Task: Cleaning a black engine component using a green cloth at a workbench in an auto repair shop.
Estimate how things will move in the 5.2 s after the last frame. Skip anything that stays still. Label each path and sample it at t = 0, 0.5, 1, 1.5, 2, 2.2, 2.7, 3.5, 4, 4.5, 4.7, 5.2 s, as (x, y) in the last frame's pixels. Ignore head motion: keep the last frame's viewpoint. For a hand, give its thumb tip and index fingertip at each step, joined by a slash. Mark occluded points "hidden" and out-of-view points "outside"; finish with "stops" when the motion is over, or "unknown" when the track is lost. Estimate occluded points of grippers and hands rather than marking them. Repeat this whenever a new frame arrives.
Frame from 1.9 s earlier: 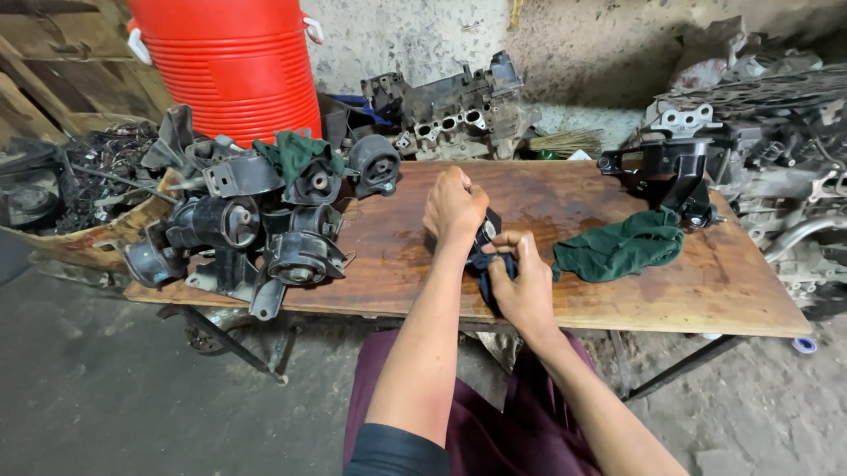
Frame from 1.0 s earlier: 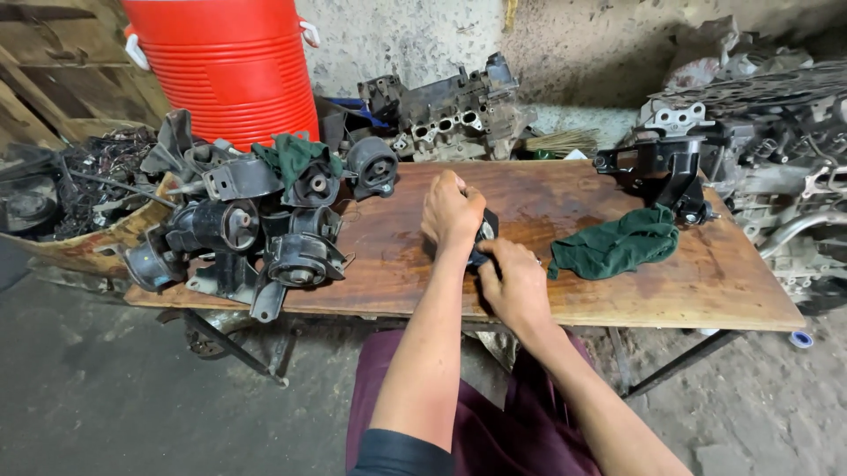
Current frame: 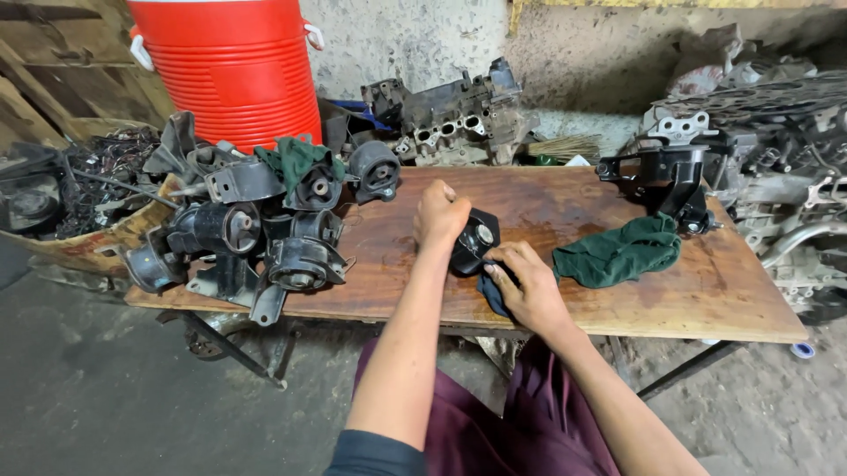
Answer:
small black engine mount: (472, 242) (480, 235) (487, 237) (465, 242) (455, 234) (453, 237) (456, 238) (464, 238) (464, 243) stops
dark blue cloth: (494, 291) (510, 291) (514, 290) (529, 244) (470, 234) (471, 236) (463, 222) (493, 260) (488, 244) (491, 248) (488, 246) (497, 257)
left hand: (461, 202)/(456, 201) (461, 180)/(469, 206) (454, 189)/(482, 209) (445, 179)/(470, 207) (429, 174)/(467, 199) (442, 173)/(462, 197) (447, 175)/(472, 195) (451, 179)/(484, 205) (470, 179)/(490, 204) (470, 180)/(488, 208) (474, 182)/(491, 210) (460, 181)/(491, 220)
right hand: (490, 269)/(484, 257) (519, 249)/(514, 243) (519, 255)/(521, 243) (549, 220)/(575, 192) (469, 256)/(465, 239) (461, 273)/(461, 242) (442, 258)/(452, 225) (460, 302)/(467, 266) (439, 305)/(462, 282) (445, 320)/(471, 311) (445, 314)/(464, 305) (438, 322)/(457, 312)

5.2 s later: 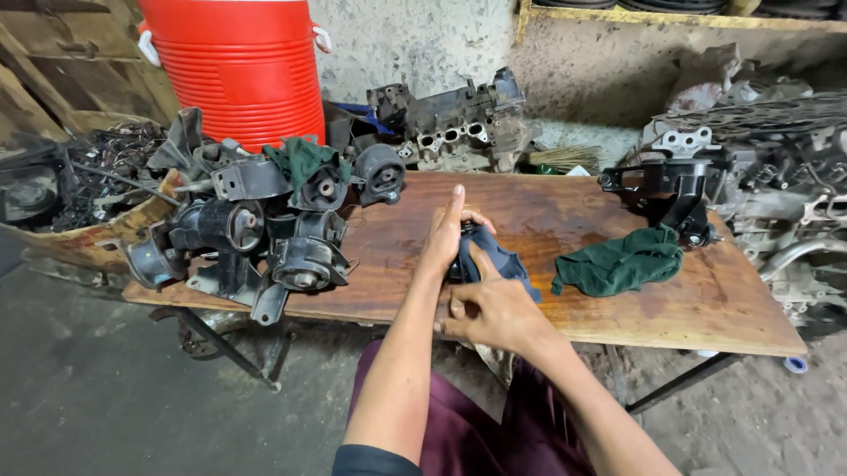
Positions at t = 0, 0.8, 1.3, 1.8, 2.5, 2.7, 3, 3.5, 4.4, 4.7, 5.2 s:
small black engine mount: (464, 253) (466, 252) (469, 249) (470, 251) (471, 248) (471, 248) (474, 251) (468, 240) (471, 231) (481, 243) (481, 244)
dark blue cloth: (500, 262) (496, 253) (485, 242) (500, 252) (498, 248) (492, 245) (508, 260) (495, 276) (513, 266) (527, 260) (494, 275)
left hand: (465, 187)/(494, 225) (467, 187)/(494, 227) (471, 191)/(491, 226) (468, 190)/(494, 221) (467, 190)/(493, 220) (466, 188)/(494, 221) (459, 185)/(492, 218) (443, 220)/(439, 212) (486, 258)/(459, 222) (478, 278)/(479, 225) (472, 275)/(482, 229)
right hand: (440, 326)/(459, 316) (439, 315)/(461, 312) (464, 263)/(455, 267) (450, 272)/(446, 280) (446, 267)/(441, 281) (459, 268)/(454, 269) (506, 262)/(500, 248) (486, 255)/(486, 249) (535, 244)/(546, 225) (560, 225)/(572, 215) (500, 278)/(499, 250)

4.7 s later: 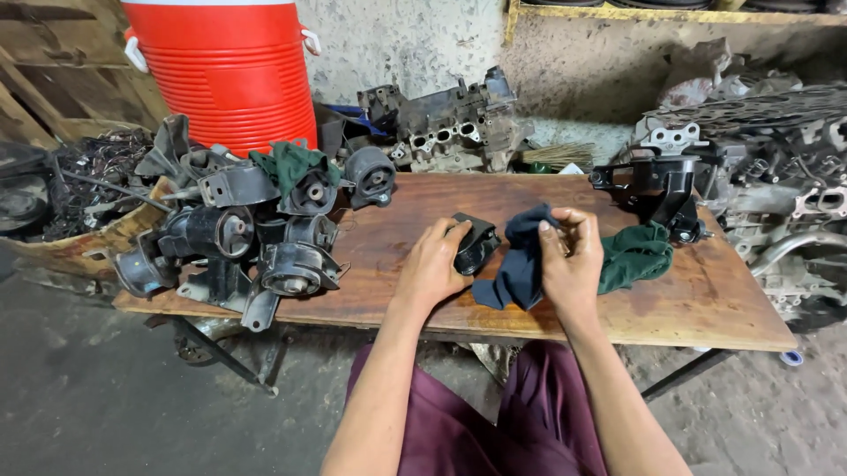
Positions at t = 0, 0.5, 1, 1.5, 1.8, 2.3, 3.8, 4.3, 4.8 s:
dark blue cloth: (517, 260) (485, 276) (480, 262) (483, 273) (501, 285) (521, 274) (476, 265) stops
right hand: (550, 225)/(561, 215) (492, 279)/(490, 251) (486, 278)/(485, 261) (491, 282)/(487, 262) (523, 278)/(511, 259) (548, 247)/(560, 238) (451, 269)/(479, 247) (449, 280)/(477, 255) (471, 281)/(481, 263)

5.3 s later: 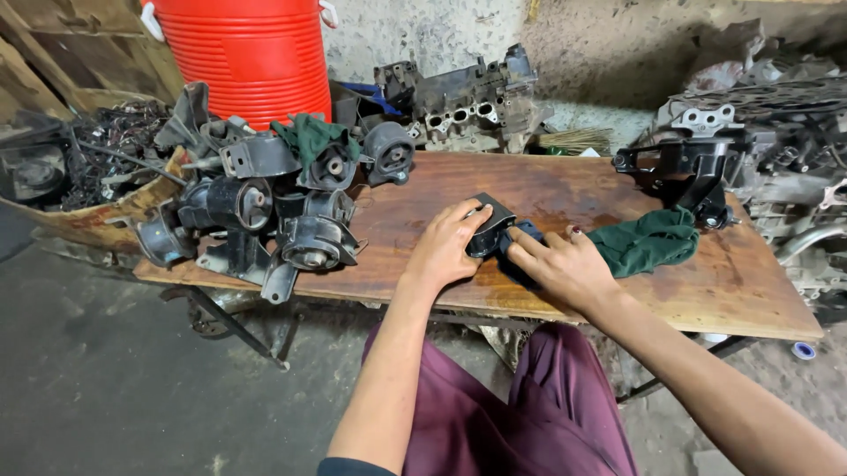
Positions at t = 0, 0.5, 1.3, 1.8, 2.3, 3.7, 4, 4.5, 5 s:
dark blue cloth: (516, 243) (519, 238) (528, 261) (504, 249) (508, 270) (503, 262) (503, 266) (498, 265) (498, 282)
right hand: (537, 253)/(512, 241) (529, 247)/(513, 241) (555, 250)/(568, 221) (507, 241)/(510, 226) (510, 240)/(510, 229) (514, 258)/(505, 232) (518, 264)/(506, 241) stops

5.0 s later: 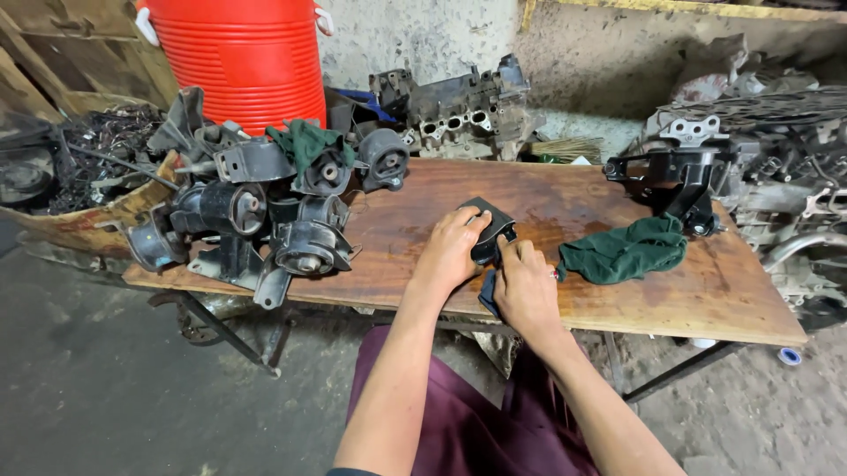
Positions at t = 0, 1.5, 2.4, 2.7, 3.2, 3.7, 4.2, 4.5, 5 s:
small black engine mount: (490, 230) (471, 207) (512, 211) (516, 212) (518, 235) (518, 234) (517, 233) (517, 233) (512, 242)
dark blue cloth: (491, 287) (746, 263) (703, 284) stops
green cloth: (625, 251) (625, 251) (589, 221) (588, 188) (579, 229) (537, 210) (559, 209) (579, 213) (534, 191)
left hand: (477, 267)/(487, 219) (481, 193)/(470, 205) (518, 160)/(492, 172) (514, 172)/(512, 168) (513, 217)/(512, 192) (513, 185)/(545, 161) (570, 210)/(577, 209) (589, 246)/(600, 222) (538, 282)/(487, 206)
right hand: (505, 270)/(500, 240) (819, 231)/(825, 217) (605, 208)/(604, 200) (620, 179)/(622, 177) (607, 212)/(610, 209) (564, 219)/(537, 192) (582, 200)/(556, 219) (618, 188)/(595, 203) (551, 181)/(563, 158)

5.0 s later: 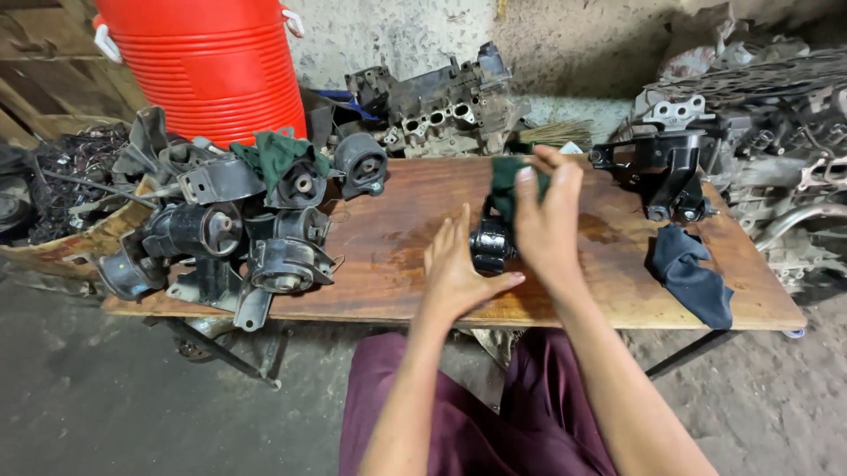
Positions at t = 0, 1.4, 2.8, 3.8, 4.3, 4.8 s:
small black engine mount: (491, 243) hidden (497, 206) stops
green cloth: (510, 188) (529, 215) (532, 237) (533, 222) (526, 231) (528, 221)
left hand: (521, 282)/(465, 206) (510, 283)/(479, 243) (486, 238)/(477, 216) (486, 248)/(473, 220) (469, 239)/(475, 216) (481, 238)/(479, 220)
right hand: (527, 176)/(537, 151) (454, 226)/(500, 227) (471, 271)/(492, 229) (479, 223)/(492, 198) (486, 257)/(495, 221) (469, 223)/(487, 202)

